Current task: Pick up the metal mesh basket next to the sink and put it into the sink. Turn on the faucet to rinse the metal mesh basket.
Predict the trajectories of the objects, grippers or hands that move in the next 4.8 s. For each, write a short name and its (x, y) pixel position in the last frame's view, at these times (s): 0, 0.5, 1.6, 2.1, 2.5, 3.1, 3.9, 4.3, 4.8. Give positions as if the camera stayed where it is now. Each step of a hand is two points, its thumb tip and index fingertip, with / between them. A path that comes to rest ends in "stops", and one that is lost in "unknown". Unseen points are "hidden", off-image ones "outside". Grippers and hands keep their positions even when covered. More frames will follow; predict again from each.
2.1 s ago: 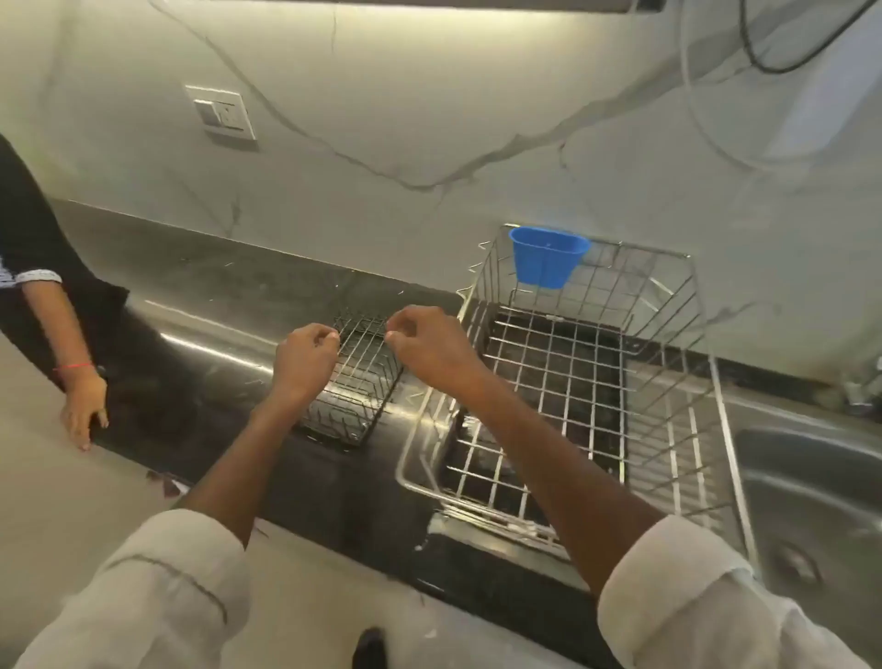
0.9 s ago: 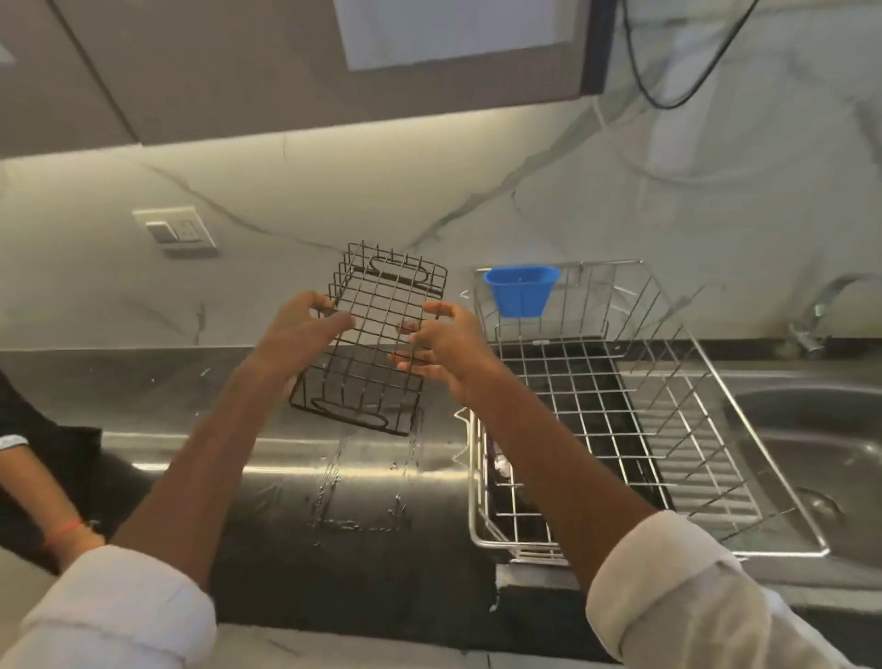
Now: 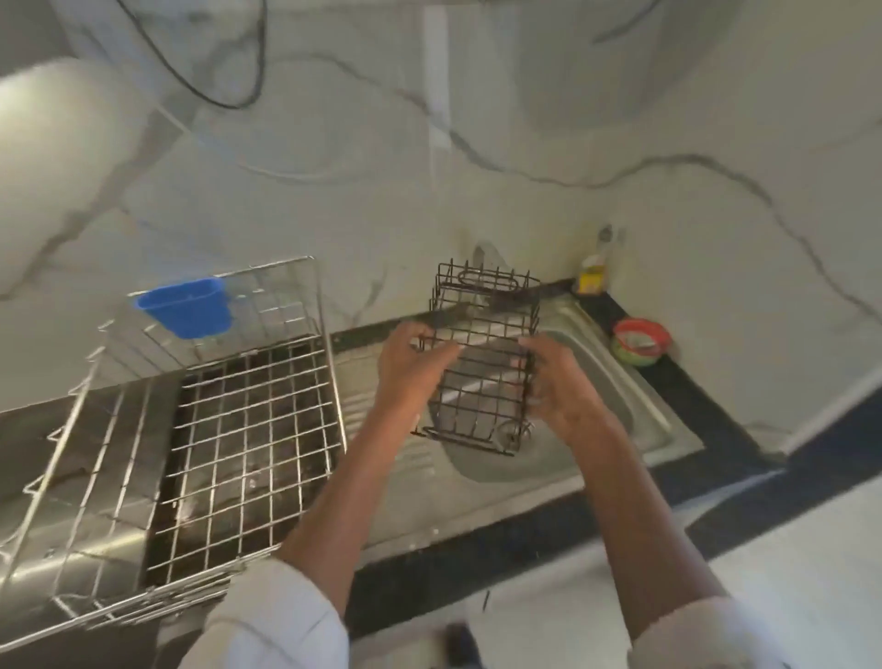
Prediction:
small black wire mesh basket: (477, 359) (520, 374) (525, 360) (519, 350) (518, 355) (543, 335) (500, 339) (492, 340) (532, 333)
left hand: (460, 347)/(443, 339) (503, 379)/(489, 372) (466, 317)/(472, 331) (514, 386)/(494, 357) (482, 352)/(484, 343) (500, 339)/(501, 331) (469, 352)/(459, 330) (457, 358)/(453, 330) (487, 327)/(492, 313)
right hand: (520, 345)/(511, 354) (571, 345)/(563, 359) (530, 327)/(523, 346) (510, 339)/(500, 346) (541, 324)/(558, 306) (550, 342)/(565, 304) (526, 347)/(512, 311) (517, 350)/(501, 314) (541, 354)/(554, 320)

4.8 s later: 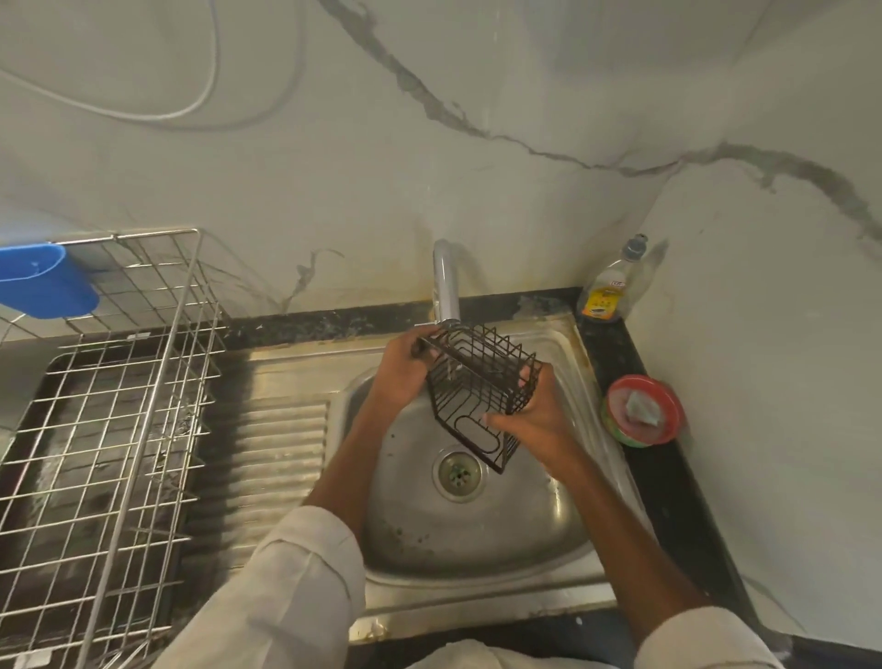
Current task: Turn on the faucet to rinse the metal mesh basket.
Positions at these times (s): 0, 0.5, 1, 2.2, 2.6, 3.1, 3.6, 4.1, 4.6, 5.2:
small black wire mesh basket: (480, 389) (495, 394) (485, 396) (406, 396) (405, 394) (450, 399) (491, 390) (458, 396) (443, 395) (447, 409)
left hand: (430, 357)/(442, 337) (439, 382)/(443, 358) (436, 372)/(443, 359) (409, 421)/(359, 392) (403, 424)/(359, 391) (401, 412)/(404, 369) (442, 358)/(463, 336) (407, 376)/(405, 362) (390, 373)/(403, 375) (361, 392)/(376, 393)
right hand: (485, 421)/(518, 372) (482, 411)/(528, 378) (485, 421)/(521, 375) (438, 369)/(417, 342) (434, 352)/(420, 339) (504, 418)/(497, 351) (496, 426)/(523, 367) (465, 424)/(495, 374) (445, 460)/(476, 394) (518, 389)/(509, 408)

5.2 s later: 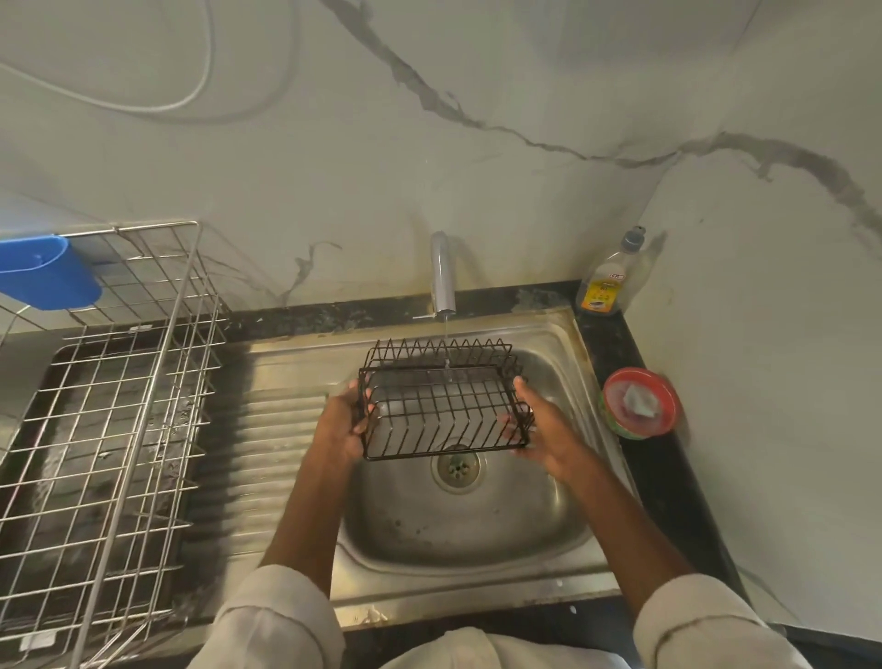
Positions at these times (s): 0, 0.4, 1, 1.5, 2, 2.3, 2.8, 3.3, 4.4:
small black wire mesh basket: (444, 400) (480, 386) (510, 379) (443, 391) (392, 387) (412, 407) (464, 402) (440, 397) (482, 405)
left hand: (359, 384)/(374, 384) (417, 355)/(428, 389) (416, 336)/(457, 361) (374, 375)/(373, 389) (328, 409)/(316, 424) (349, 426)/(343, 429) (381, 401)/(393, 401) (383, 420)/(381, 400) (401, 375)/(407, 364)
right hand: (514, 381)/(506, 400) (522, 359)/(533, 380) (537, 427)/(579, 355) (512, 410)/(505, 357) (477, 359)/(472, 357) (493, 345)/(484, 376) (531, 422)/(528, 364) (506, 387)/(491, 322) (502, 403)/(506, 348)

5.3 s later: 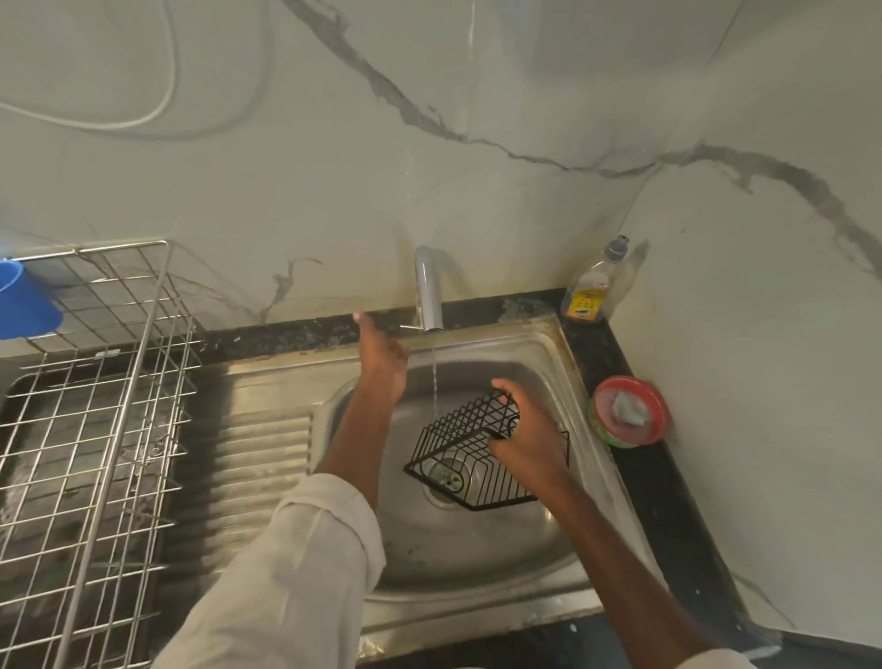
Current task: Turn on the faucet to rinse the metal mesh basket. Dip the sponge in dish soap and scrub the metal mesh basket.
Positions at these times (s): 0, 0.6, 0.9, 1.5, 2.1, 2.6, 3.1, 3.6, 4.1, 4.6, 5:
small black wire mesh basket: (475, 452) (501, 463) (489, 477) (518, 443) (517, 444) (508, 449) (511, 452) (502, 443) (485, 453) stops
pale green sponge: (630, 408) (630, 408) (630, 408) (615, 405) (610, 405) (638, 392) (626, 391) (597, 389) (482, 396) (489, 391) (493, 393)
left hand: (365, 311)/(384, 328) (427, 406)/(445, 415) (484, 450)/(493, 433) (513, 412)/(510, 399) (500, 407)/(497, 395) (494, 412)/(493, 398) (475, 401)/(498, 398) (466, 403)/(512, 408) (416, 399)/(507, 405) (412, 393)/(501, 399) (424, 393)/(500, 400)
right hand: (488, 446)/(492, 383) (487, 421)/(542, 391) (486, 406)/(509, 419) (623, 409)/(636, 403) (605, 413)/(622, 394) (647, 394)/(641, 386) (633, 402)/(639, 384) (600, 397)/(613, 376) (478, 398)/(470, 376) (493, 404)/(494, 379) (502, 394)/(506, 392)

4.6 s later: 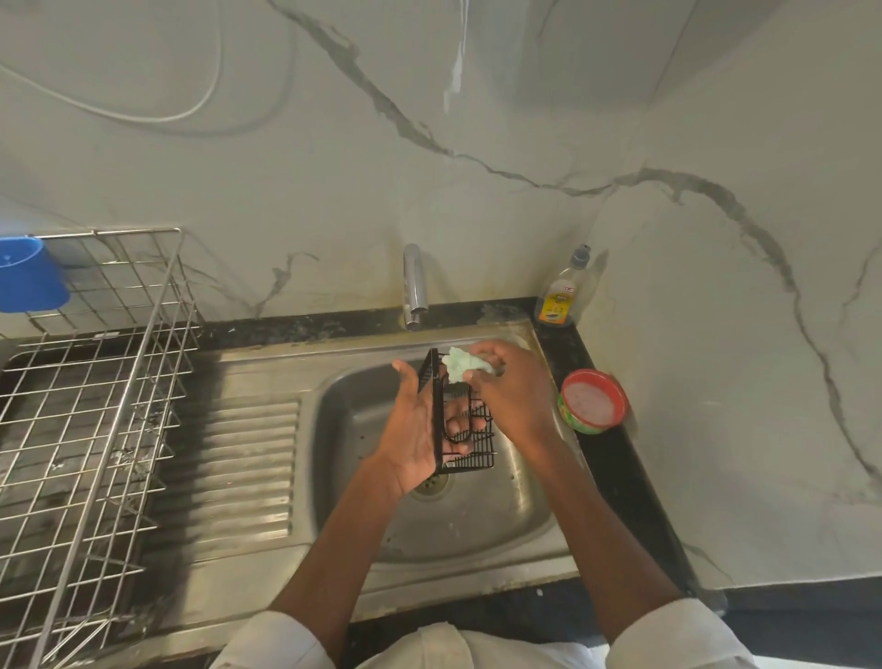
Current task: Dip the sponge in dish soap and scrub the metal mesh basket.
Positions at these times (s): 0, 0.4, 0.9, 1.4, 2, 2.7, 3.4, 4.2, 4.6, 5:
small black wire mesh basket: (456, 414) (462, 417) (464, 411) (457, 412) (437, 404) (441, 415) (436, 408) (440, 417) (440, 413) (425, 417)
pale green sponge: (466, 363) (469, 366) (468, 351) (443, 362) (419, 395) (422, 366) (437, 374) (443, 358) (443, 340) (426, 381)
left hand: (398, 359)/(476, 369) (409, 360)/(475, 374) (407, 361)/(483, 377) (395, 360)/(478, 377) (377, 359)/(447, 363) (403, 363)/(459, 369) (400, 359)/(458, 378) (420, 366)/(466, 386) (416, 363)/(462, 380) (403, 369)/(451, 382)
right hand: (469, 373)/(470, 352) (477, 366)/(481, 365) (461, 360)/(455, 345) (446, 366)/(441, 353) (422, 396)/(414, 382) (448, 360)/(434, 347) (449, 372)/(437, 356) (454, 355)/(442, 341) (464, 341)/(456, 319) (437, 383)/(425, 363)

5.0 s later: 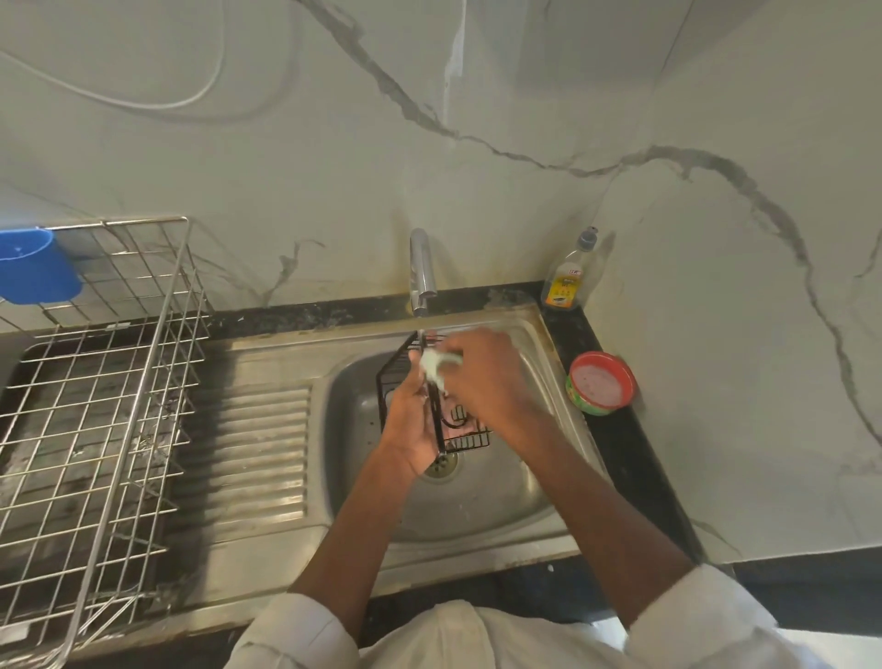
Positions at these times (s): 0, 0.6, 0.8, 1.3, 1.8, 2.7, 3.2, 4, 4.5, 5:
small black wire mesh basket: (436, 400) (421, 390) (420, 398) (426, 390) (417, 390) (416, 388) (438, 393) (436, 391) (432, 392) (438, 397)
pale green sponge: (437, 364) (440, 424) (433, 410) (478, 407) (421, 358) (425, 381) (440, 330) (474, 374) (463, 371) (443, 353)
left hand: (413, 353)/(460, 365) (393, 354)/(446, 361) (384, 352)/(445, 361) (384, 355)/(443, 356) (415, 360)/(454, 360) (404, 357)/(454, 363) (418, 360)/(463, 361) (406, 353)/(460, 361) (406, 354)/(460, 361) (423, 355)/(466, 363)
right hand: (447, 366)/(436, 346) (442, 414)/(430, 399) (440, 411)/(433, 394) (476, 412)/(465, 400) (426, 356)/(411, 345) (432, 371)/(421, 358) (458, 329)/(447, 312) (485, 368)/(465, 355) (470, 360)/(458, 346) (452, 352)/(437, 340)

